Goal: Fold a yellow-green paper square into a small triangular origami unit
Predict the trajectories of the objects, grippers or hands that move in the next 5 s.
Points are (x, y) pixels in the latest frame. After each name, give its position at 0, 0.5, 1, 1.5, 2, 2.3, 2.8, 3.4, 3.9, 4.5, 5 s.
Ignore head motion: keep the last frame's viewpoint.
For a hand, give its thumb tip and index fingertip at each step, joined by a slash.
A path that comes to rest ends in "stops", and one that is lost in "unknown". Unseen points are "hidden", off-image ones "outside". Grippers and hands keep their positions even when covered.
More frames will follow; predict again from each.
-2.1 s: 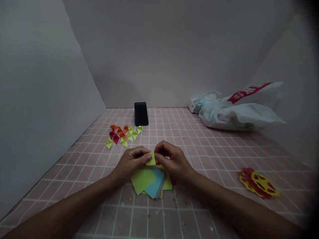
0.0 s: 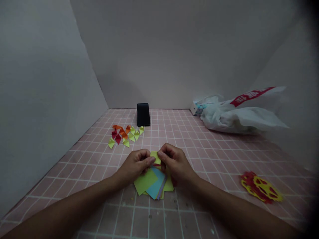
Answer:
small folded yellow-green paper: (156, 158) (158, 153) (154, 151) (154, 150) (154, 150) (155, 154) (157, 154) (155, 154) (154, 157) (157, 155) (153, 155)
left hand: (157, 158)/(149, 165) (156, 160)/(156, 151) (153, 151)/(151, 151) (153, 152)/(152, 149) (152, 151)/(151, 154) (154, 156)/(153, 155) (155, 157)/(155, 152) (156, 162)/(160, 159) (152, 160)/(159, 161) (153, 157)/(157, 152) (154, 155)/(151, 156)
right hand: (156, 153)/(162, 158) (159, 147)/(163, 154) (155, 152)/(157, 151) (156, 153)/(156, 150) (159, 147)/(159, 149) (156, 150)/(159, 158) (158, 149)/(162, 156) (156, 152)/(159, 159) (155, 156)/(158, 162) (158, 150)/(162, 158) (157, 148)/(159, 153)

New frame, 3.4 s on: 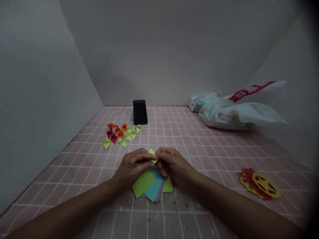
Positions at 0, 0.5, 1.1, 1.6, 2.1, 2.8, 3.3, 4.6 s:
left hand: (154, 163)/(158, 160) (150, 161)/(157, 162) (151, 158)/(155, 153) (152, 155)/(149, 157) (151, 154)/(147, 155) (151, 153)/(147, 156) (152, 154)/(151, 155) (152, 155)/(148, 152)
right hand: (154, 153)/(157, 160) (153, 156)/(156, 163) (156, 150)/(160, 159) (155, 149)/(157, 154) (156, 155)/(156, 154) (153, 159)/(150, 161) (154, 158)/(151, 160) (156, 155)/(155, 154)

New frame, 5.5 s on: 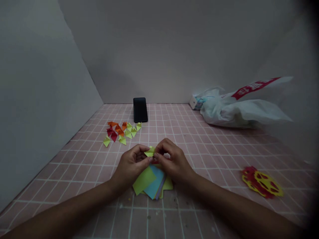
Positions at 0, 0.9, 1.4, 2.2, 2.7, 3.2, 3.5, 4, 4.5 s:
right hand: (157, 155)/(158, 158) (155, 155)/(154, 159) (156, 156)/(154, 159) (156, 155)/(156, 156) (155, 155)/(158, 159) (159, 150)/(159, 151) (155, 154)/(157, 150) (152, 154)/(157, 152) (151, 156)/(154, 152)

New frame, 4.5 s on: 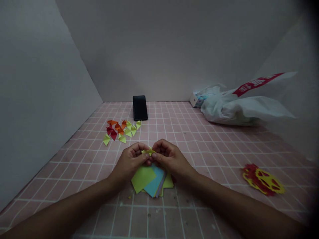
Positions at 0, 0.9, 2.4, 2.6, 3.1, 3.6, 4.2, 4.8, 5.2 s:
right hand: (151, 154)/(154, 150) (152, 157)/(156, 150) (154, 154)/(156, 156) (155, 153)/(157, 155) (155, 154)/(157, 156) (154, 154)/(156, 158) (150, 158)/(154, 159) (155, 154)/(155, 154) (155, 155)/(153, 157)

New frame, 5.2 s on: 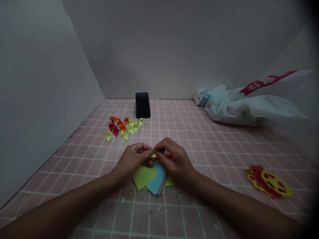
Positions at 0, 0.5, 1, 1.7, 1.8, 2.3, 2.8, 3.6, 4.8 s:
small folded yellow-green paper: (154, 154) (156, 153) (154, 155) (154, 154) (155, 154) (154, 154) (155, 155) (152, 152) (151, 148)
left hand: (156, 150)/(153, 153) (156, 150)/(153, 152) (156, 151)/(154, 153) (159, 154)/(156, 153) (159, 154)/(156, 153) (156, 150)/(155, 153) (158, 152)/(155, 153) (154, 149)/(152, 151) (152, 148)/(151, 146)

